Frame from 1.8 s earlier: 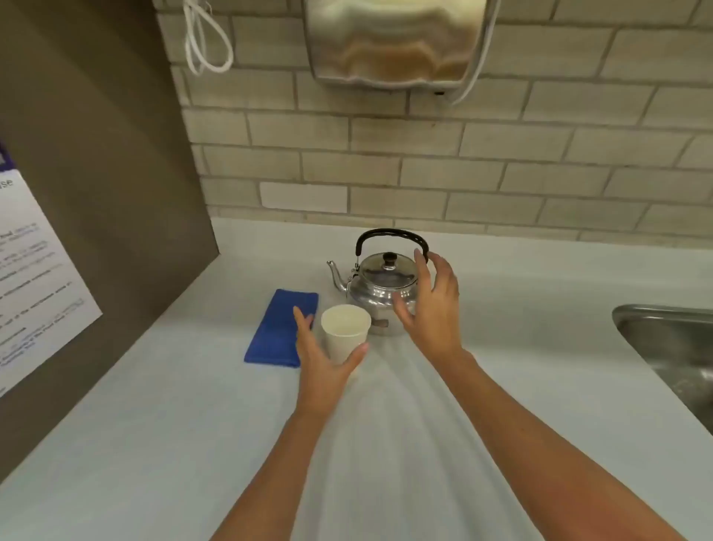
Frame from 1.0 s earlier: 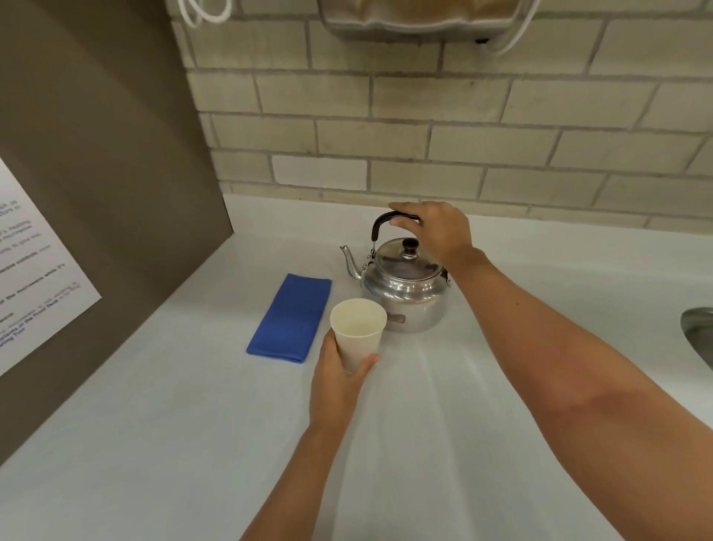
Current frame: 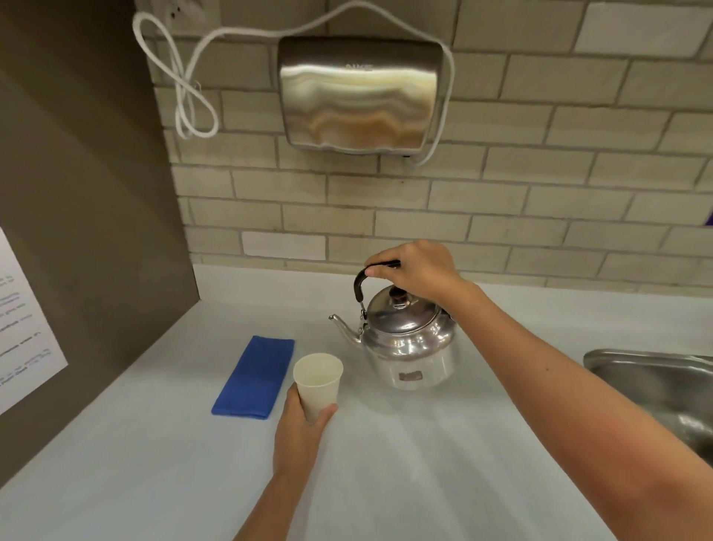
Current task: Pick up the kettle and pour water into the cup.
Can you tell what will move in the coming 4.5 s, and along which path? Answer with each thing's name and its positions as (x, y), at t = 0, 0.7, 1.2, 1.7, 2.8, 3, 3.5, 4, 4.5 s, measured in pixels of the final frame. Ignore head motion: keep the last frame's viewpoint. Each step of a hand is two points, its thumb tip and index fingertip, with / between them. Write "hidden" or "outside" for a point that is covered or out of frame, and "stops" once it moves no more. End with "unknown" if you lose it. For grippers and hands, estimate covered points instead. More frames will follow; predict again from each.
metal kettle with black handle: (407, 336) (416, 344) (419, 346) (418, 350) (417, 346) (415, 346) (410, 347) stops
right hand: (364, 264)/(364, 261) (338, 303)/(339, 294) (337, 302)/(339, 293) (333, 307)/(337, 298) (329, 304)/(332, 295) (326, 305)/(329, 296) (319, 306)/(322, 296) stops

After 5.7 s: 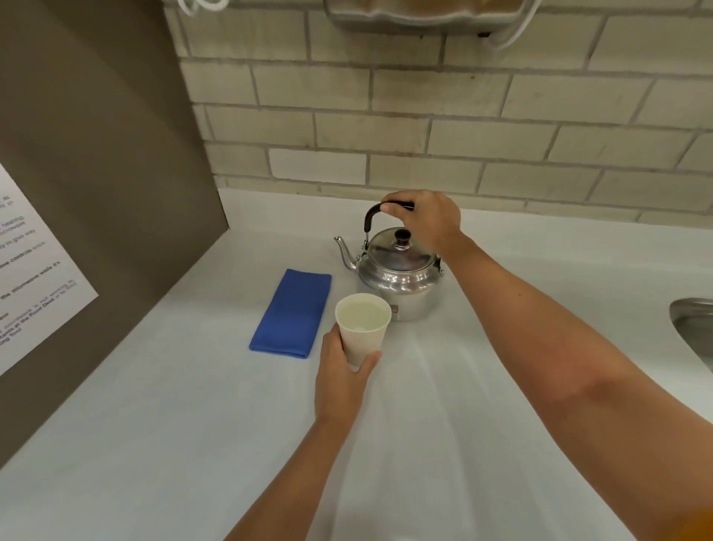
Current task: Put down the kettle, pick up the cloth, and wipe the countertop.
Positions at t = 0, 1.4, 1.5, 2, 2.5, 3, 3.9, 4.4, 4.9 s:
folded blue cloth: (292, 312) (281, 339) (247, 365) (352, 492) (469, 519) (504, 404) (511, 370) (494, 443) (239, 415)
left hand: (381, 352)/(348, 323) (297, 321)/(302, 298) (265, 342)/(272, 315) (374, 458)/(370, 407) (496, 485)/(462, 424) (515, 381)/(481, 348) (517, 350)/(500, 322) (503, 411)/(478, 371) (254, 388)/(235, 359)
right hand: (383, 202)/(382, 202) (410, 381)/(413, 354) (411, 381)/(414, 355) (439, 387)/(447, 353) (549, 406)/(549, 377) (583, 400)/(581, 370) (574, 398)/(578, 371) (540, 408)/(531, 378) (432, 385)/(431, 360)

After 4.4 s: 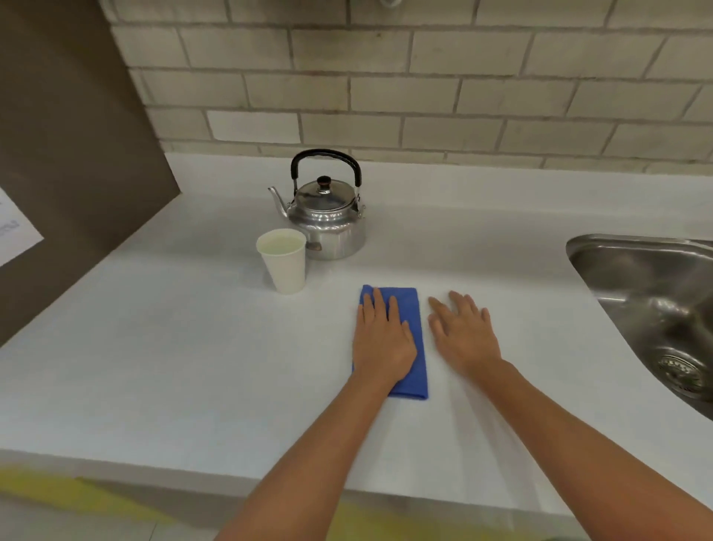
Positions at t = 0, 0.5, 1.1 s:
folded blue cloth: (391, 340) (181, 333) (196, 258)
left hand: (401, 317)/(386, 290) (191, 312)/(176, 291) (203, 245)/(193, 229)
right hand: (434, 314)/(432, 294) (344, 301)/(349, 285) (359, 278)/(370, 265)

